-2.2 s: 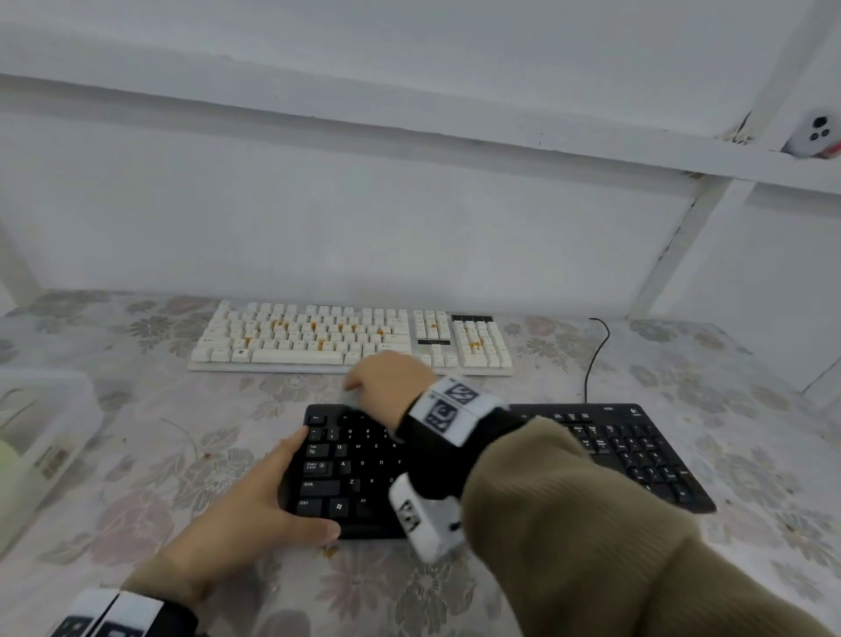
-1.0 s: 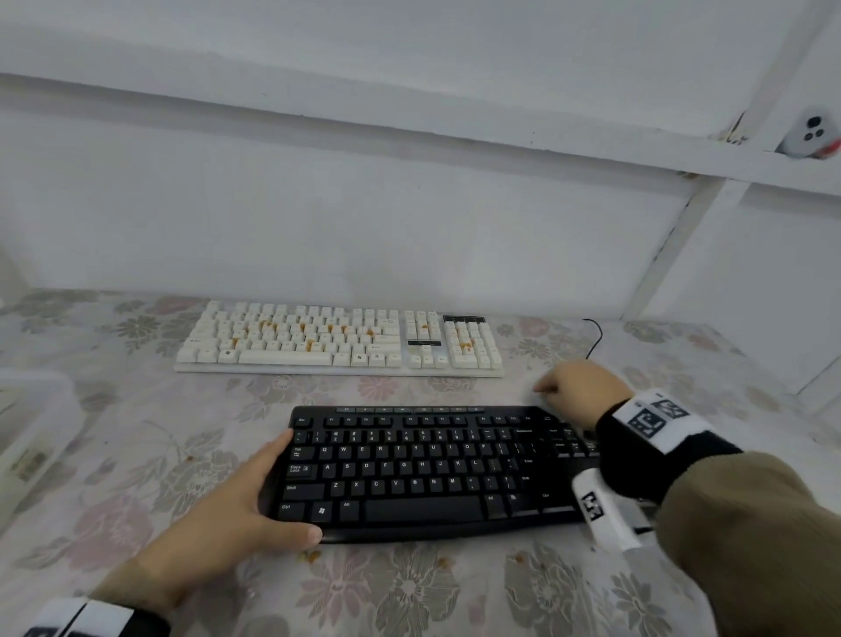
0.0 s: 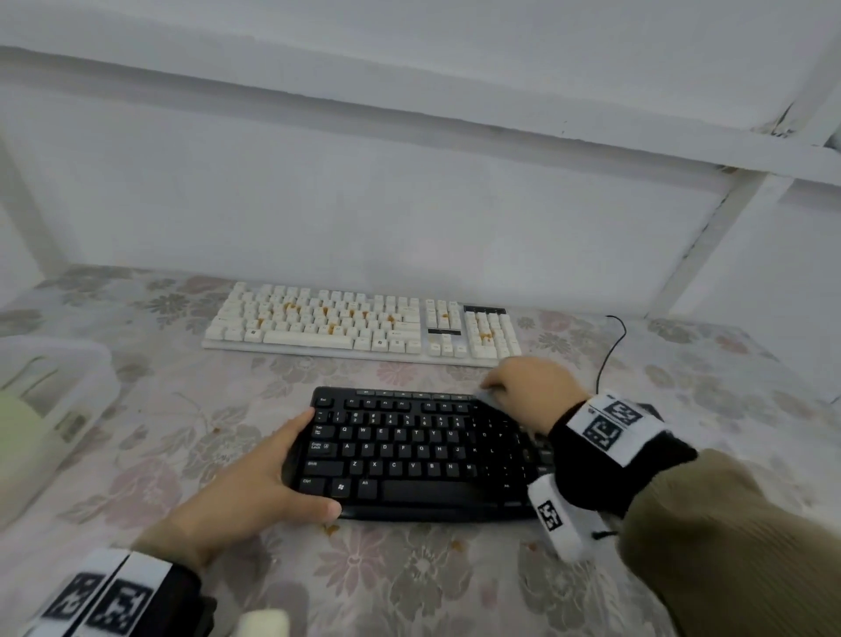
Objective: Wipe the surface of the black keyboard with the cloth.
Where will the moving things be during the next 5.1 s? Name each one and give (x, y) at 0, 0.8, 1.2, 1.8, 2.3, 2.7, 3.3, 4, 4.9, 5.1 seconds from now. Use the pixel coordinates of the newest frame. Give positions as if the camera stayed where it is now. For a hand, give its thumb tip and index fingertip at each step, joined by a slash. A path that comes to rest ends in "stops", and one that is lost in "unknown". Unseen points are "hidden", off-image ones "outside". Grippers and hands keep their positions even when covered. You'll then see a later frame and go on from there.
small grey cloth: (543, 409) (424, 414) (430, 414) (439, 414) (319, 400) (430, 414) (624, 417) (551, 417) (514, 416) (579, 418)
right hand: (480, 389)/(486, 404) (435, 403)/(445, 417) (423, 384)/(439, 398) (445, 403)/(462, 423) (319, 392)/(334, 406) (427, 402)/(444, 421) (619, 407)/(632, 422) (566, 414)/(552, 416) (526, 414)/(519, 417) (583, 411)/(583, 421)

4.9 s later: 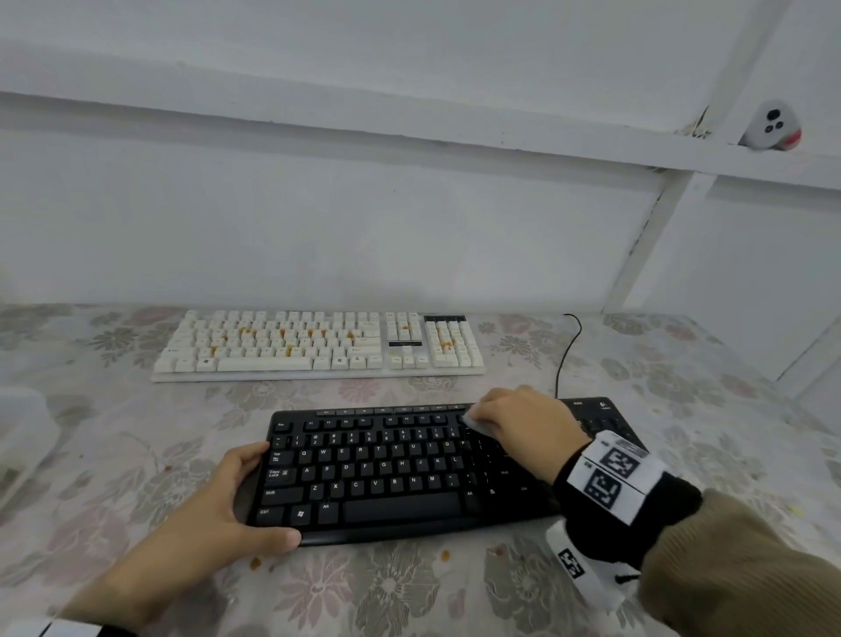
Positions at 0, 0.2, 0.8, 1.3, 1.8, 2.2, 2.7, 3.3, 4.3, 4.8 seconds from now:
small grey cloth: (476, 422) (539, 417) (452, 422) (373, 446) (365, 460) (359, 467) (359, 466) (265, 440) (308, 448) (316, 424)
right hand: (487, 419)/(481, 422) (541, 410)/(543, 420) (446, 429)/(441, 396) (378, 438)/(391, 444) (394, 499)/(379, 488) (364, 464)/(350, 463) (391, 501)/(362, 455) (283, 432)/(286, 438) (316, 433)/(322, 438) (321, 415)/(334, 428)

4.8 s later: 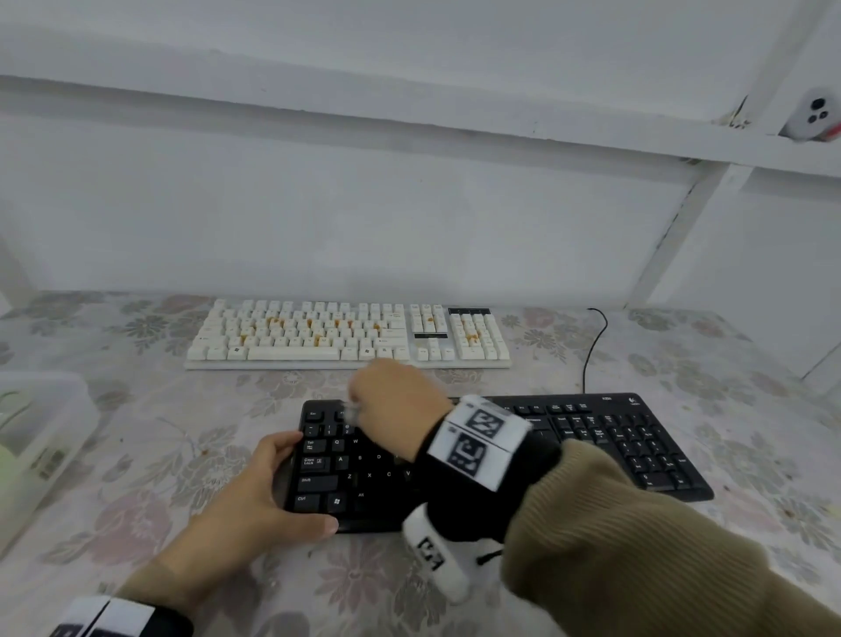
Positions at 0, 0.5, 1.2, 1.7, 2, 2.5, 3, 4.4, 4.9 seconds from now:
small grey cloth: (351, 414) (416, 433) (421, 432) (477, 411) (502, 426) (584, 424) (602, 403) (557, 398) (304, 457)
right hand: (354, 405)/(368, 418) (443, 434)/(429, 438) (425, 421)/(438, 435) (476, 403)/(493, 416) (522, 425)/(525, 441) (594, 418)/(599, 430) (597, 396)/(611, 412) (547, 395)/(572, 412) (309, 435)/(321, 448)

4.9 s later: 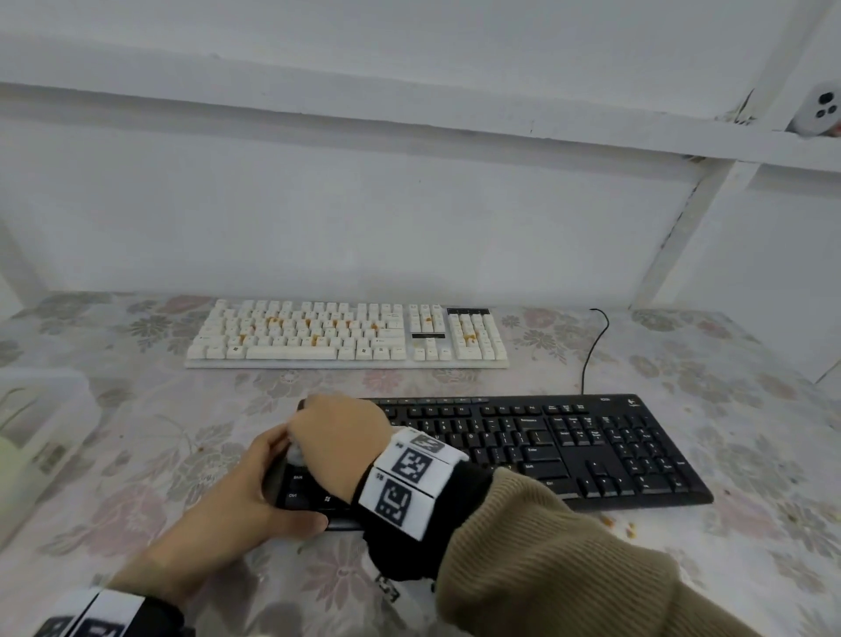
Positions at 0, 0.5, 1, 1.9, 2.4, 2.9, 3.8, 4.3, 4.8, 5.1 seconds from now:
small grey cloth: (296, 454) (334, 451) (370, 448) (443, 439) (510, 423) (512, 443) (559, 437) (645, 435) (570, 442) (646, 431)
right hand: (300, 433)/(313, 446) (401, 417)/(411, 429) (384, 434)/(394, 445) (453, 422)/(468, 435) (499, 412)/(519, 423) (518, 432)/(531, 446) (566, 426)/(567, 436) (644, 429)/(653, 436) (584, 430)/(579, 437) (651, 420)/(663, 434)

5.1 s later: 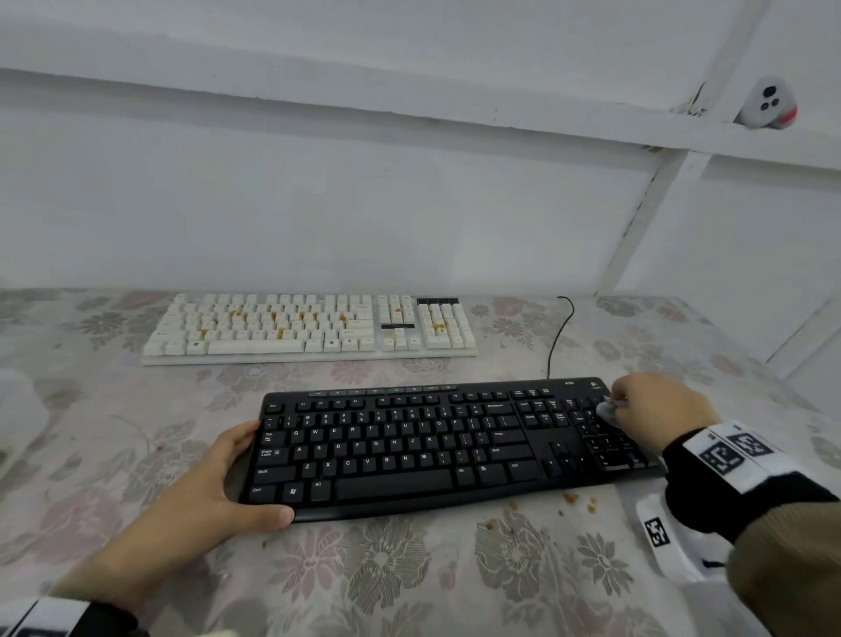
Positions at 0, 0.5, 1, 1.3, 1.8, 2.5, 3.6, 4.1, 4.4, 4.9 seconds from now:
small grey cloth: (607, 411) (560, 420) (519, 398) (284, 444) (274, 450) (261, 458) (363, 457) (510, 436) (382, 455) (484, 422)
right hand: (611, 401)/(622, 414) (566, 405)/(574, 416) (517, 387)/(528, 401) (294, 434)/(310, 439) (287, 461)/(283, 454) (267, 445)/(284, 450) (382, 450)/(378, 459) (508, 419)/(530, 429) (389, 442)/(399, 454) (475, 408)/(495, 423)

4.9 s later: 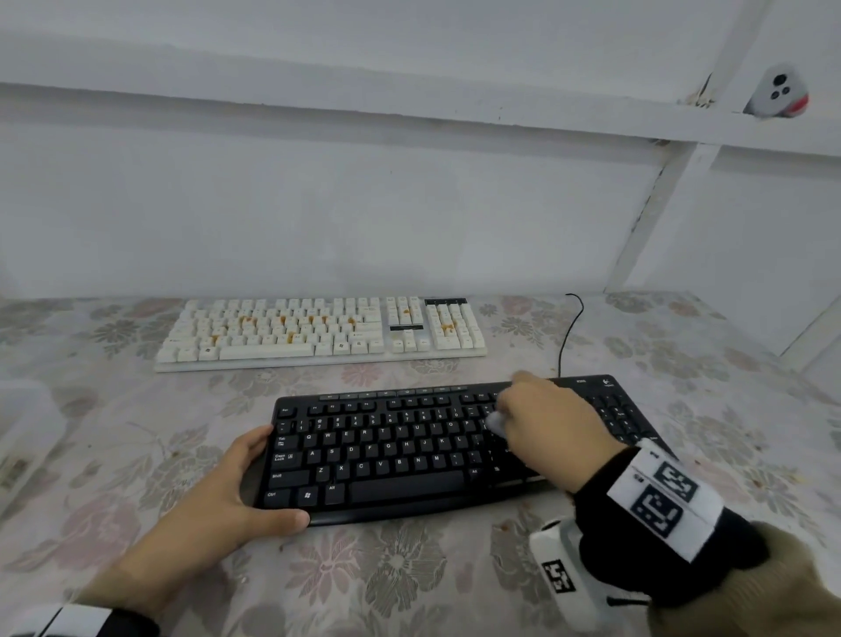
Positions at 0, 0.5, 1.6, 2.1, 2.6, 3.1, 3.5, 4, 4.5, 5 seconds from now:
small grey cloth: (497, 423) (533, 445) hidden (610, 431) (408, 439) (333, 480) (368, 448) (378, 476) (260, 492) (470, 473)
left hand: (299, 552)/(290, 422) (298, 547)/(288, 422) (299, 549)/(289, 422) (301, 543)/(289, 423) (308, 546)/(291, 424) (301, 546)/(289, 424) (301, 546)/(290, 424) (302, 547)/(288, 424) (313, 542)/(291, 422) (302, 542)/(289, 419)
right hand: (488, 409)/(508, 423) (536, 431)/(541, 446) (652, 421)/(654, 429) (611, 426)/(603, 425) (397, 435)/(406, 439) (351, 468)/(350, 476) (369, 439)/(377, 442) (382, 461)/(396, 474) (272, 474)/(280, 482) (466, 453)/(479, 465)

